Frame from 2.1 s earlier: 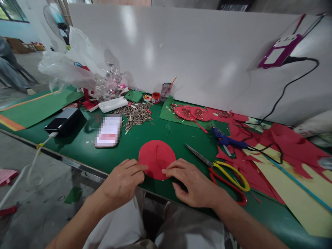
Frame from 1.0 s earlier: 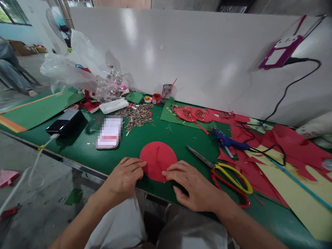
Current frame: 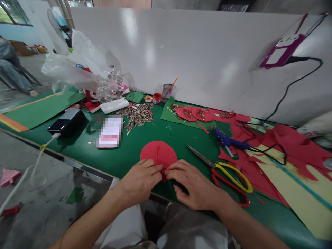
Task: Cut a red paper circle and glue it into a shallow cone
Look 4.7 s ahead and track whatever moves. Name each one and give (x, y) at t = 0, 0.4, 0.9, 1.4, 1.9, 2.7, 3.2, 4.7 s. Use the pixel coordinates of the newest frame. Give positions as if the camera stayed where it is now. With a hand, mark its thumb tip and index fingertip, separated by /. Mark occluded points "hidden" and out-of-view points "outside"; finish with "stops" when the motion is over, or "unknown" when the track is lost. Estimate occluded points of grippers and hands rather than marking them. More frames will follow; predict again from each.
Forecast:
left hand: (153, 179)/(160, 180) (155, 178)/(160, 179) (153, 178)/(159, 180) (152, 174)/(156, 178) (142, 169)/(146, 177) (137, 178)/(142, 186) (140, 179)/(147, 186) (132, 177)/(139, 184)
right hand: (177, 185)/(165, 181) (179, 183)/(167, 179) (177, 186)/(165, 182) (177, 185)/(166, 182) (177, 185)/(164, 181) (175, 185)/(163, 179) (175, 185)/(162, 180) (175, 192)/(165, 189)

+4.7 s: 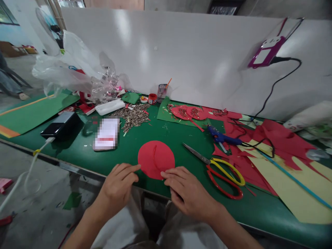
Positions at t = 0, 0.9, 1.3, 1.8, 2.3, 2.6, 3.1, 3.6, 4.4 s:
left hand: (131, 177)/(137, 183) (147, 157)/(154, 160) (147, 160)/(152, 164) (148, 156)/(153, 161) (142, 155)/(146, 162) (140, 176)/(143, 187) (141, 173)/(146, 182) (145, 170)/(149, 176) (148, 156)/(152, 161)

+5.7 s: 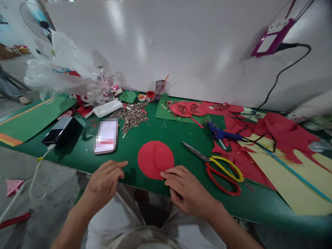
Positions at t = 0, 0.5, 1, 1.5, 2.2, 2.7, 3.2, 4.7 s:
left hand: (116, 173)/(122, 180) (131, 175)/(134, 183) (142, 173)/(146, 180) (143, 173)/(146, 179) (144, 171)/(147, 178) (145, 168)/(148, 174) (146, 168)/(148, 173) (148, 167)/(149, 171)

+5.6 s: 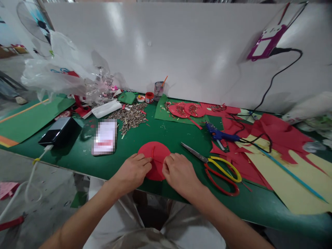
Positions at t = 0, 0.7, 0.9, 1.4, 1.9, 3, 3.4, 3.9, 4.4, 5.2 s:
blue hot glue gun: (217, 134) (217, 134) (217, 134) (218, 135) (224, 127) (165, 169) (165, 169) (163, 170) (161, 165) (159, 163)
right hand: (167, 164)/(166, 167) (216, 153)/(214, 152) (242, 159)/(239, 151) (228, 137)/(221, 130) (230, 132)/(227, 124) (184, 172)/(174, 168) (181, 171)/(173, 168) (176, 171)/(171, 168) (180, 170)/(175, 172) (179, 170)/(177, 173)

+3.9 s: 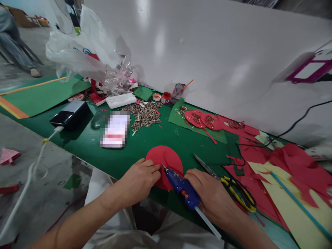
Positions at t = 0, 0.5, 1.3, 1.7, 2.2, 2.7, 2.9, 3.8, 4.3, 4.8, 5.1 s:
blue hot glue gun: (184, 188) (184, 183) (184, 181) (183, 179) (182, 179) (182, 182) (182, 182) (181, 182) (182, 181) stops
right hand: (187, 186)/(182, 181) (192, 187)/(187, 187) (193, 186)/(189, 189) (192, 186)/(189, 188) (193, 186)/(188, 187) (192, 188)/(188, 189) (193, 189)/(188, 189) (193, 188)/(188, 190) (195, 188)/(189, 189) (195, 184)/(191, 188) (195, 185)/(191, 188)

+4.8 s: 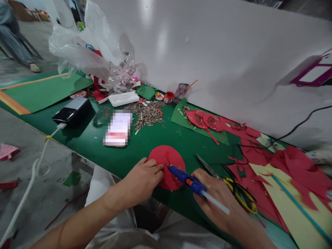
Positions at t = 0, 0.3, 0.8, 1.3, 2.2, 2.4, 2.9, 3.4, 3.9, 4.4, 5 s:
blue hot glue gun: (189, 181) (189, 181) (188, 180) (186, 183) (191, 184) (193, 176) (228, 232) (252, 156) (240, 160) stops
thin red paper strip: (169, 162) (168, 162) (168, 162) (168, 163) (169, 164) (169, 164) (171, 164) (173, 168) (173, 166) (171, 165) (170, 163)
left hand: (158, 179)/(163, 177) (158, 179)/(163, 177) (158, 179)/(163, 177) (157, 179)/(160, 180) (156, 179)/(161, 179) (157, 179)/(161, 178) (155, 178)/(161, 179) (153, 177)/(158, 184) (153, 177)/(158, 183) (156, 166)/(159, 172) (159, 157)/(170, 160)
right hand: (199, 185)/(195, 189) (199, 186)/(196, 189) (199, 187)/(194, 187) (195, 186)/(193, 186) (203, 189)/(197, 189) (207, 186)/(204, 189) (246, 233)/(223, 216) (267, 160)/(254, 155) (249, 166)/(240, 152) (180, 172)/(179, 172) (174, 172)/(172, 175)

